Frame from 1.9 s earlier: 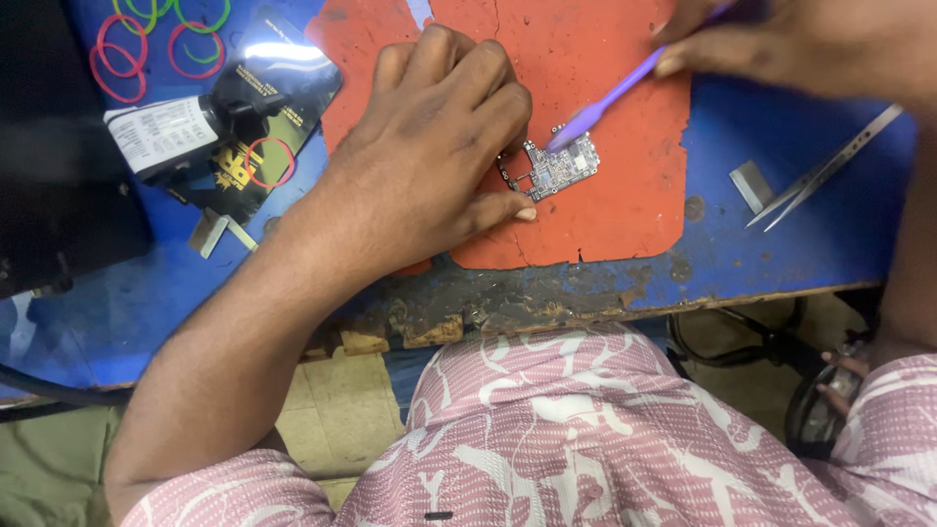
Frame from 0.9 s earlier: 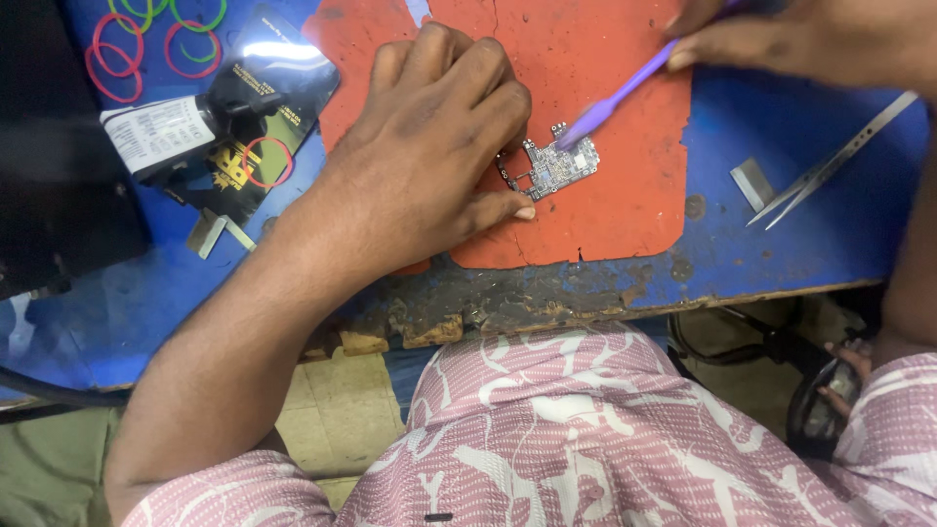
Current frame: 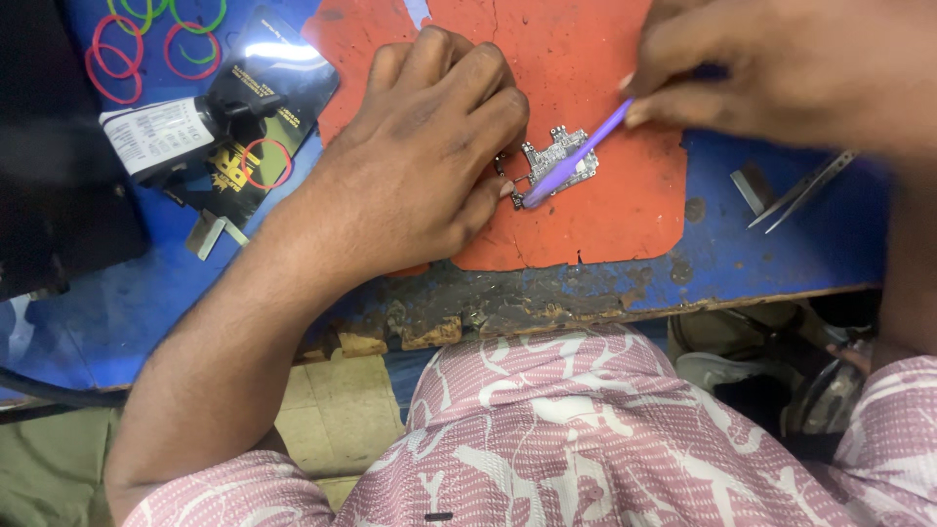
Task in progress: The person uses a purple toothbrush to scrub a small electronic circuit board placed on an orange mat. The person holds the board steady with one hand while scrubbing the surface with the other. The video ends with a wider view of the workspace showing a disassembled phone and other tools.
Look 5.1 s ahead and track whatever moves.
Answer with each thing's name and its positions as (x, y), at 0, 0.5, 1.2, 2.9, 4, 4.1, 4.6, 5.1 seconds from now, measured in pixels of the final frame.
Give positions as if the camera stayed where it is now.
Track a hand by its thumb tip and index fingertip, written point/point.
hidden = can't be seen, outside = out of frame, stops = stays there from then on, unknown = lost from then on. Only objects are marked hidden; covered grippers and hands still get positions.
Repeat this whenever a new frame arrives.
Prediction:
purple toothbrush: (602, 133) (640, 105) (649, 87) (634, 79) (579, 128) (597, 111) (576, 134) (605, 92)
left hand: (487, 183)/(507, 134) (482, 185)/(506, 140) (486, 184)/(507, 136) (505, 206)/(521, 139) (491, 195)/(524, 138) (495, 198)/(525, 141) (493, 193)/(520, 147) (489, 187)/(521, 146)
right hand: (663, 122)/(666, 96) (662, 103)/(664, 81) (680, 73)/(680, 52) (676, 18)/(669, 46) (662, 65)/(648, 74) (662, 43)/(647, 59) (664, 71)/(656, 81) (643, 57)/(626, 58)

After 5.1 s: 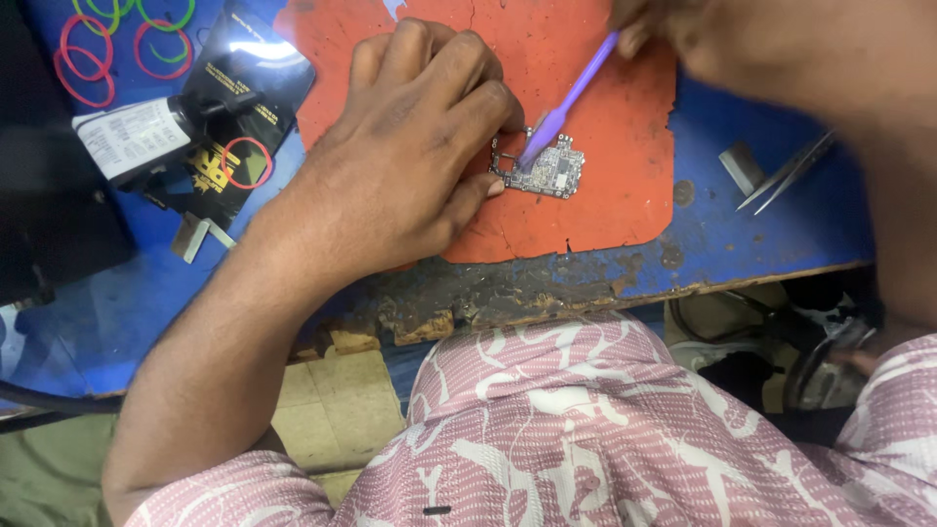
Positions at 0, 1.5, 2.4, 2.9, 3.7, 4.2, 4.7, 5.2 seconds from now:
purple toothbrush: (586, 78) (596, 82) (593, 106) (586, 112) (613, 85) (591, 125) (624, 90) (592, 140)
right hand: (623, 41)/(606, 42) (650, 26)/(625, 37) (662, 42)/(630, 43) (663, 50)/(651, 64) (656, 31)/(634, 46) (674, 49)/(650, 60) (682, 44)/(642, 46) (669, 54)/(642, 71)

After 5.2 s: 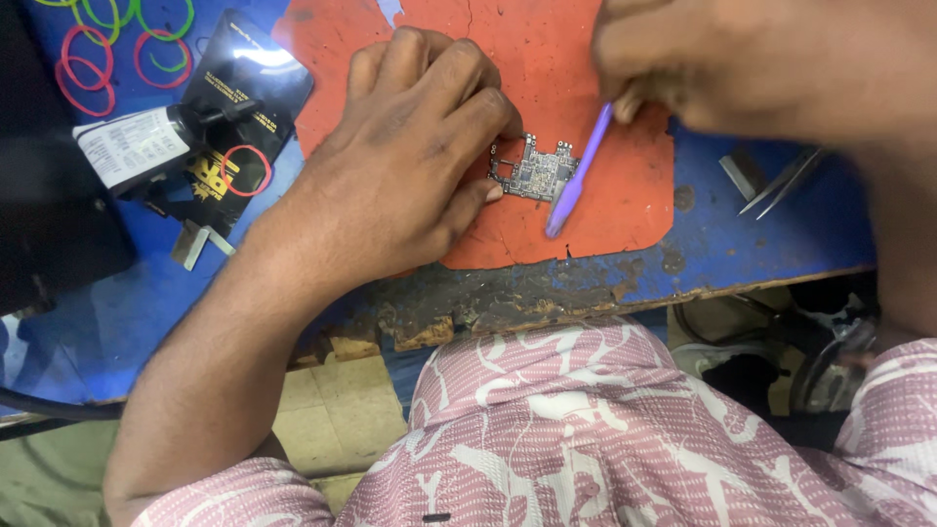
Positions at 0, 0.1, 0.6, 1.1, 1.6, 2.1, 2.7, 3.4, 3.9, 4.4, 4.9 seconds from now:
purple toothbrush: (594, 141) (614, 113) (587, 125) (583, 94) (592, 82) outside (626, 73) (590, 102) (605, 88) (604, 105) (593, 118)
left hand: (474, 183)/(503, 137) (475, 181)/(505, 137) (479, 184)/(506, 138) (476, 177)/(506, 135) (474, 183)/(506, 133) (497, 200)/(501, 131) (496, 196)/(514, 138) (473, 191)/(493, 153) (461, 180)/(493, 159) stops
right hand: (672, 55)/(645, 72) (673, 48)/(645, 62) (689, 66)/(642, 67) (656, 43)/(610, 46) (654, 49)/(623, 42) (687, 21)/(657, 16) (673, 39)/(657, 31) (650, 105)/(636, 76) (659, 94)/(656, 62) (656, 112)/(643, 77) (659, 125)/(651, 98)

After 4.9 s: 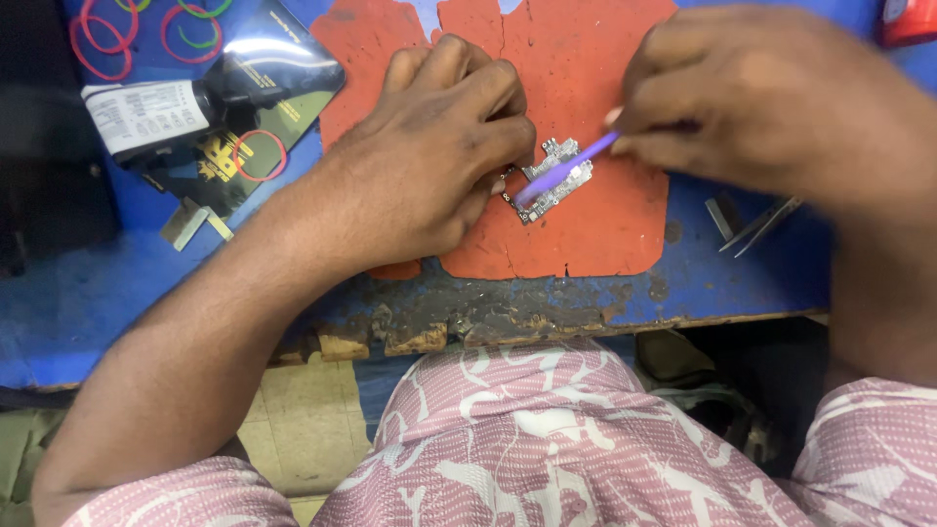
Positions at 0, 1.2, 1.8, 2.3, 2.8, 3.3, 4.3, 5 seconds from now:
purple toothbrush: (596, 148) (614, 147) (624, 145) (597, 135) (574, 137) (601, 126) hidden (609, 121)
left hand: (478, 182)/(515, 168) (484, 186)/(514, 167) (486, 181)/(501, 172) (479, 187)/(501, 180) (482, 185)/(498, 172) (491, 183)/(511, 166) stops
right hand: (651, 159)/(647, 136) (651, 149)/(646, 126) (653, 145)/(652, 122) (630, 137)/(624, 115) (630, 147)/(636, 122) (651, 126)/(615, 108) unknown

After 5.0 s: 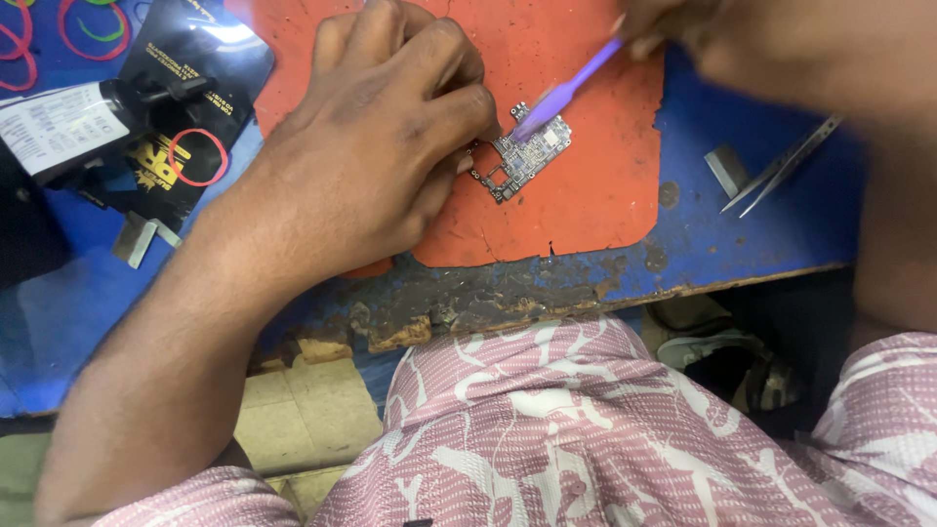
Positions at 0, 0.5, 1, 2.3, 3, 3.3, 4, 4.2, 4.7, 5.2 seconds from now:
purple toothbrush: (593, 66) (567, 102) (600, 73) hidden (611, 78) (601, 62) (597, 57) (565, 94) (589, 64) (556, 113)
right hand: (656, 46)/(626, 49) (663, 75)/(636, 83) (660, 61)/(631, 60) unknown

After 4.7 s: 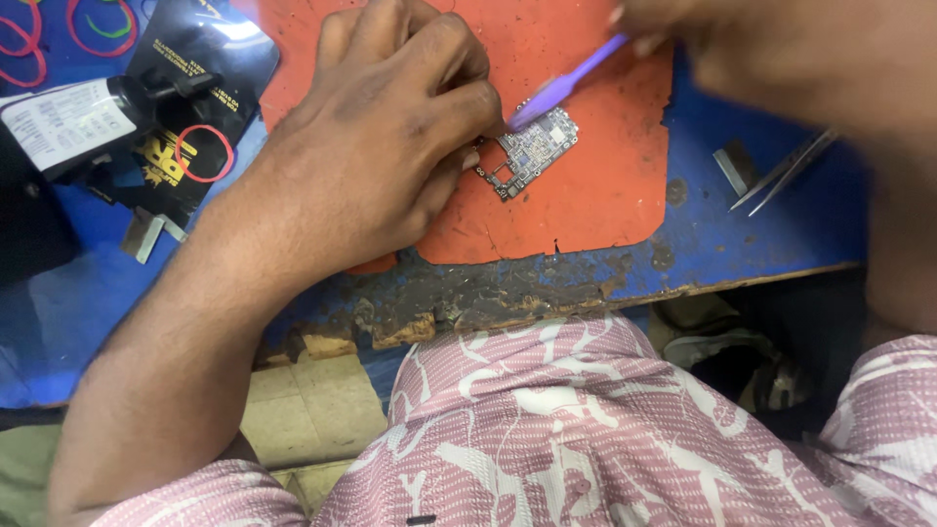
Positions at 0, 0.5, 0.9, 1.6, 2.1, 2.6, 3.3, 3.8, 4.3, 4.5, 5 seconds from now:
purple toothbrush: (594, 60) (560, 110) (606, 76) (632, 75) (565, 138) (625, 80) (604, 69) (571, 101) (578, 59) (565, 38) (309, 86)
left hand: (474, 160)/(483, 136) (466, 160)/(475, 141) (466, 157)/(478, 137) (469, 159)/(478, 139) (463, 163)/(476, 141) (462, 158)/(475, 133) (468, 162)/(476, 139) (464, 163)/(477, 139) (471, 162)/(487, 123) (487, 121)/(501, 43) (427, 113)/(460, 83)
right hand: (645, 103)/(629, 93) (654, 116)/(635, 106) (659, 108)/(638, 95) (675, 79)/(636, 59) (689, 124)/(645, 110) (682, 85)/(612, 65) (655, 107)/(634, 76) (668, 104)/(639, 77) (675, 36)/(627, 39) (634, 43)/(619, 64) (604, 82)/(585, 80)

